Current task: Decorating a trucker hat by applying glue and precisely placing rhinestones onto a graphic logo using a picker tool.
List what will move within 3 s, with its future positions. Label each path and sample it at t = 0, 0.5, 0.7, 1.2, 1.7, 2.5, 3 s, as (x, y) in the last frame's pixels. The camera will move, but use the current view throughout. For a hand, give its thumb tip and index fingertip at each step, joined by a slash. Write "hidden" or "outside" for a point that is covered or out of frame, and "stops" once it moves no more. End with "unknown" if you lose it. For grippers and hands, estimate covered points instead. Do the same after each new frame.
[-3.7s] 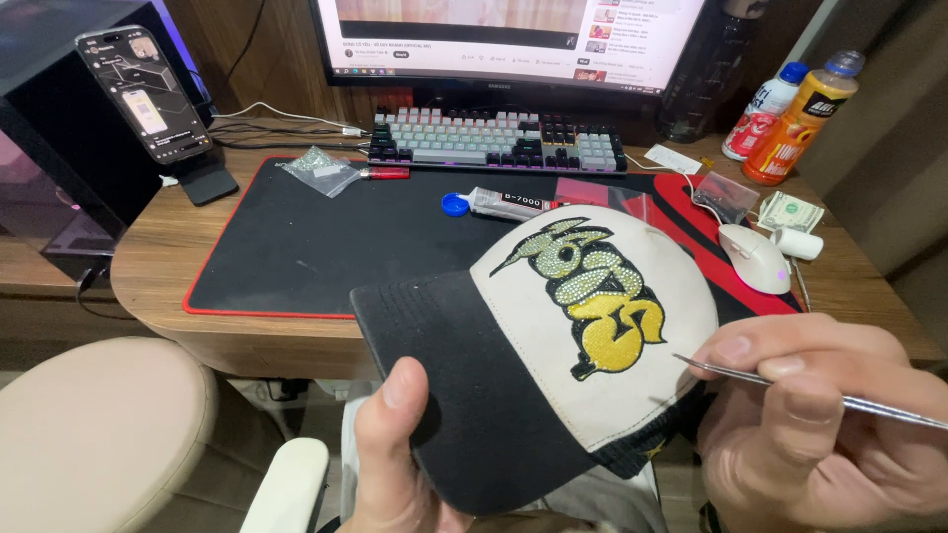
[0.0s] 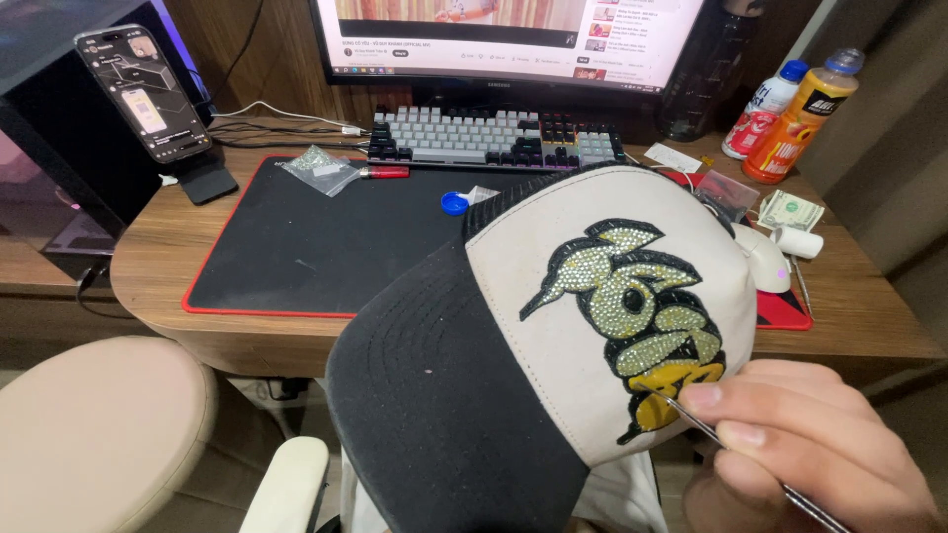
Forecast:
black and white trucker cap with graffiti logo: hidden hidden hidden (429, 279) (360, 246) (345, 234) (324, 233)
metal tweezers: (773, 480) (811, 472) (809, 450) (779, 205) (628, 265) (641, 273) (649, 278)
white rhinestone picker pen with pink end: hidden hidden hidden (580, 297) (580, 297) (617, 230) (575, 239)
right hand: (733, 469)/(744, 434) (769, 444)/(768, 428) (769, 408)/(772, 401) (747, 191)/(751, 193) (623, 268)/(625, 264) (598, 230)/(592, 225) (558, 251)/(548, 249)

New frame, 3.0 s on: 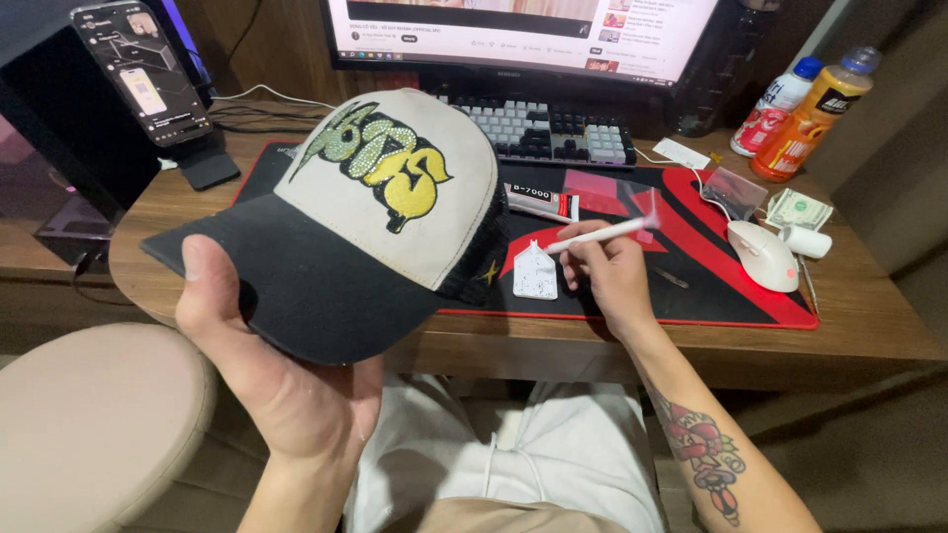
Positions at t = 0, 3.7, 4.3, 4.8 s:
black and white trucker cap with graffiti logo: (353, 222) hidden (373, 248) (359, 245)
white rhinestone picker pen with pink end: (600, 234) (843, 405) (744, 210) (573, 237)
right hand: (573, 245)/(562, 242) (723, 362)/(716, 330) (674, 210)/(660, 211) (543, 254)/(543, 263)

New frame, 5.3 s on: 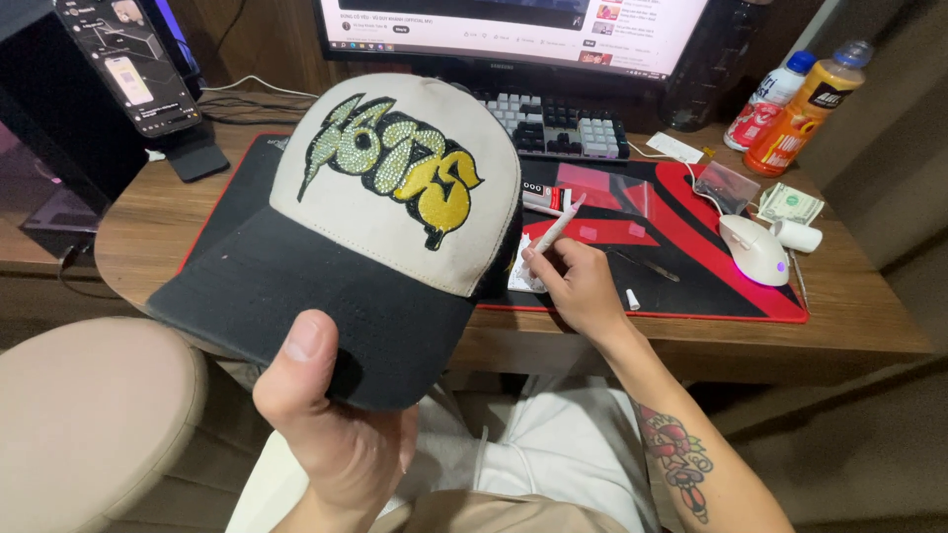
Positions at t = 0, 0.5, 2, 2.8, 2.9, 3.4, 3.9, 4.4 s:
black and white trucker cap with graffiti logo: (363, 240) (369, 241) (507, 325) (504, 325) (502, 325) (334, 230) (365, 237) (373, 239)
white rhinestone picker pen with pink end: (555, 231) (558, 230) (816, 369) (819, 368) (819, 367) (612, 227) (573, 235) (569, 236)
left hand: (306, 331)/(250, 227) (313, 329)/(260, 230) (531, 409)/(496, 338) (540, 457)/(479, 362) (535, 459)/(474, 365) (322, 322)/(276, 224) (318, 300)/(301, 209) (318, 298)/(305, 208)
right hand: (529, 253)/(533, 268) (531, 252)/(530, 260) (702, 346)/(693, 322) (698, 343)/(687, 319) (702, 342)/(689, 318) (581, 232)/(572, 235) (542, 256)/(544, 272) (538, 257)/(544, 278)

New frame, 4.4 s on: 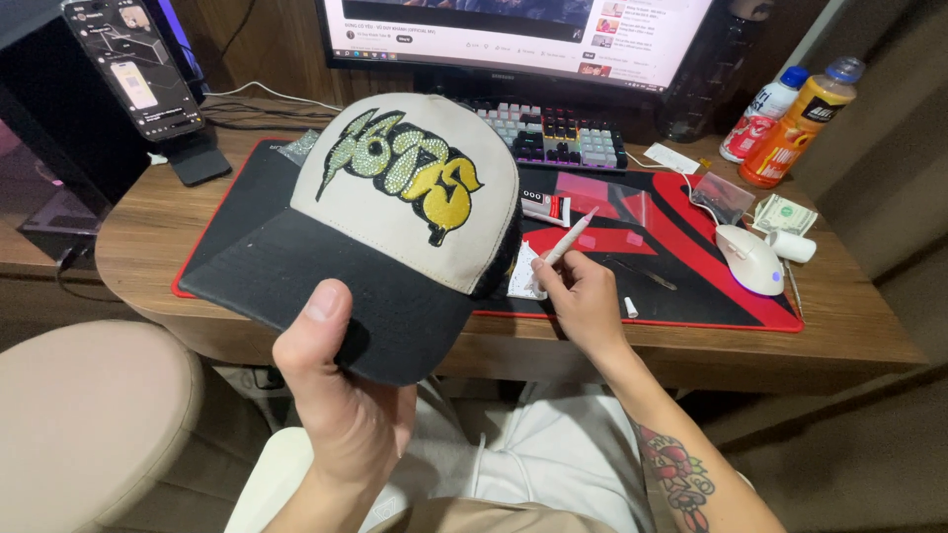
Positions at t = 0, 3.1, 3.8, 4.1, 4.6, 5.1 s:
black and white trucker cap with graffiti logo: (376, 238) (506, 315) (381, 247) (390, 251) (401, 252) (406, 256)
white rhinestone picker pen with pink end: (567, 241) (817, 332) (580, 236) stops
left hand: (322, 295)/(310, 208) (545, 522)/(513, 389) (338, 346)/(278, 238) (352, 345)/(306, 237) (366, 343)/(322, 235) (377, 344)/(332, 238)
right hand: (537, 262)/(542, 282) (736, 321)/(709, 302) (551, 256)/(550, 271) (547, 259)/(546, 275) (548, 262)/(548, 277) (554, 258)/(553, 269)

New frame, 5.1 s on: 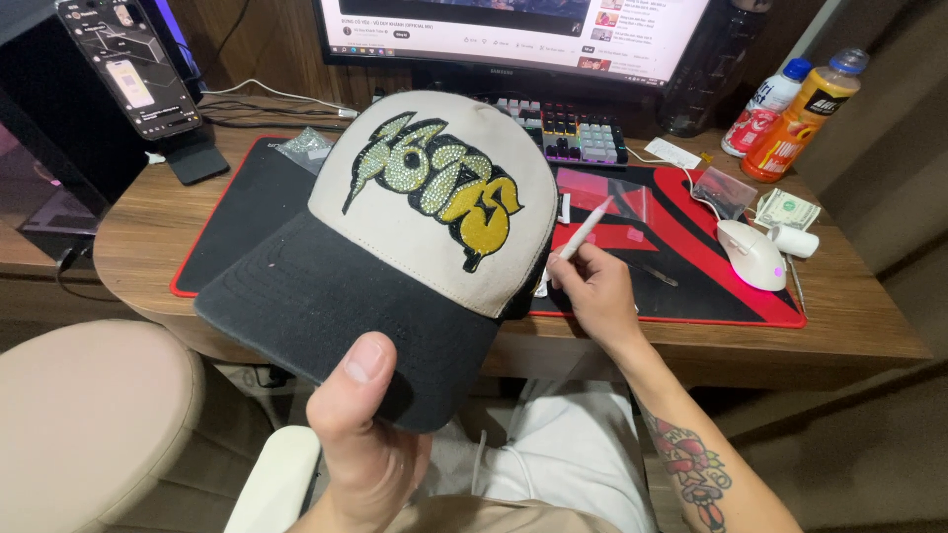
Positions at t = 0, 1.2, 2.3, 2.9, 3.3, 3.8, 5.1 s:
black and white trucker cap with graffiti logo: (400, 258) (507, 307) stops
white rhinestone picker pen with pink end: (579, 235) (799, 323) (796, 328) (799, 325) (797, 320) (798, 317) (794, 327)
left hand: (369, 349)/(325, 240) (558, 460)/(531, 330) (566, 472)/(548, 326) (560, 466)/(531, 329) (558, 458)/(529, 330) (557, 459)/(524, 327) (559, 457)/(539, 320)
right hand: (554, 257)/(553, 267) (697, 305)/(678, 301) (690, 312)/(669, 305) (683, 310)/(664, 300) (689, 307)/(671, 300) (687, 304)/(666, 295) (674, 307)/(660, 296)

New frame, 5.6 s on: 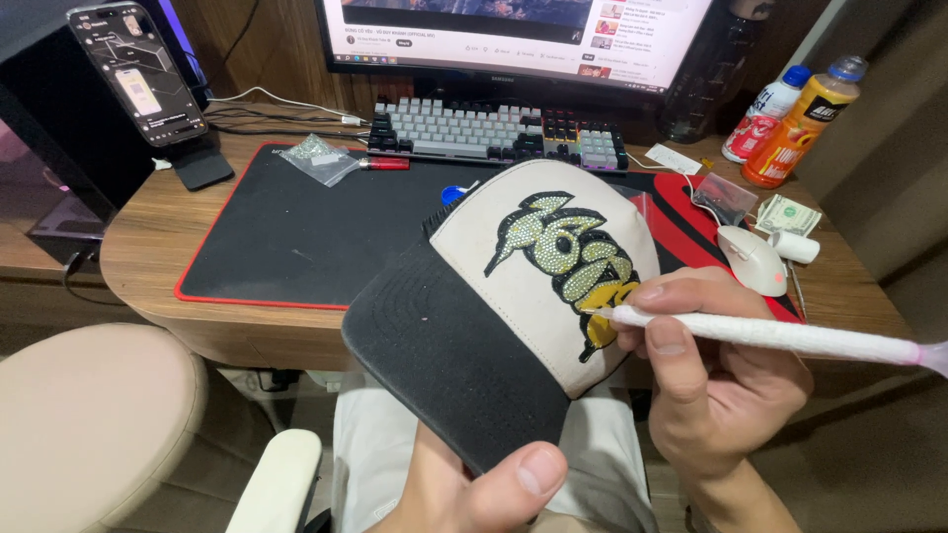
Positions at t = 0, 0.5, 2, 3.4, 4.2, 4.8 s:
white rhinestone picker pen with pink end: (782, 336) (781, 349) (803, 376) (768, 347) (765, 352) (764, 321)
left hand: (549, 460)/(518, 331) (550, 461)/(528, 323) (543, 463)/(511, 331) (569, 457)/(547, 317) (571, 459)/(560, 323) (557, 446)/(537, 318)
right hand: (661, 313)/(648, 302) (657, 320)/(647, 305) (678, 356)/(671, 326) (657, 316)/(648, 306) (645, 315)/(639, 304) (654, 334)/(638, 325)

